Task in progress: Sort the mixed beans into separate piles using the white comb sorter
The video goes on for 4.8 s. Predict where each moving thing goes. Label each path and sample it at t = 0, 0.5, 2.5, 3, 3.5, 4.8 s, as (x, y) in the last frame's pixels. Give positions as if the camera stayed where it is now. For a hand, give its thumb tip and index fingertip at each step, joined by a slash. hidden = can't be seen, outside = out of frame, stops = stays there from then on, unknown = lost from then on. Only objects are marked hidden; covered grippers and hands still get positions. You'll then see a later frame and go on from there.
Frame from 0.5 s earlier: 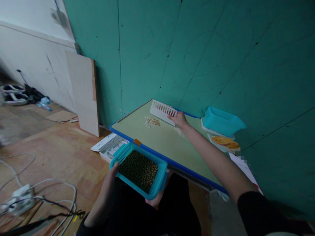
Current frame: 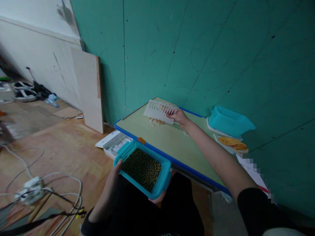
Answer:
white slotted comb sorter: (160, 111) (158, 113) (156, 120) (155, 122) (153, 124) (162, 123)
small cluster of loose beans: (156, 122) (156, 122) (151, 132) (146, 135) stops
left hand: (125, 156)/(127, 150) (128, 155)/(138, 150) unknown
right hand: (164, 116)/(165, 112) (163, 116)/(163, 113) (162, 123)/(161, 120) (160, 125)/(160, 122) (157, 129)/(158, 126) (165, 126)/(167, 125)

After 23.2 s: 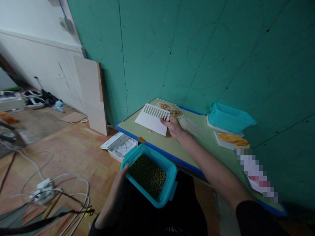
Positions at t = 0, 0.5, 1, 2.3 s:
white slotted comb sorter: (153, 119) (153, 119) (149, 120) (146, 127)
turquoise container of green beans: hidden hidden (145, 173) (141, 166)
right hand: (158, 119)/(161, 120) (157, 119)/(160, 120) (153, 122)/(156, 121) (152, 133)/(153, 130)

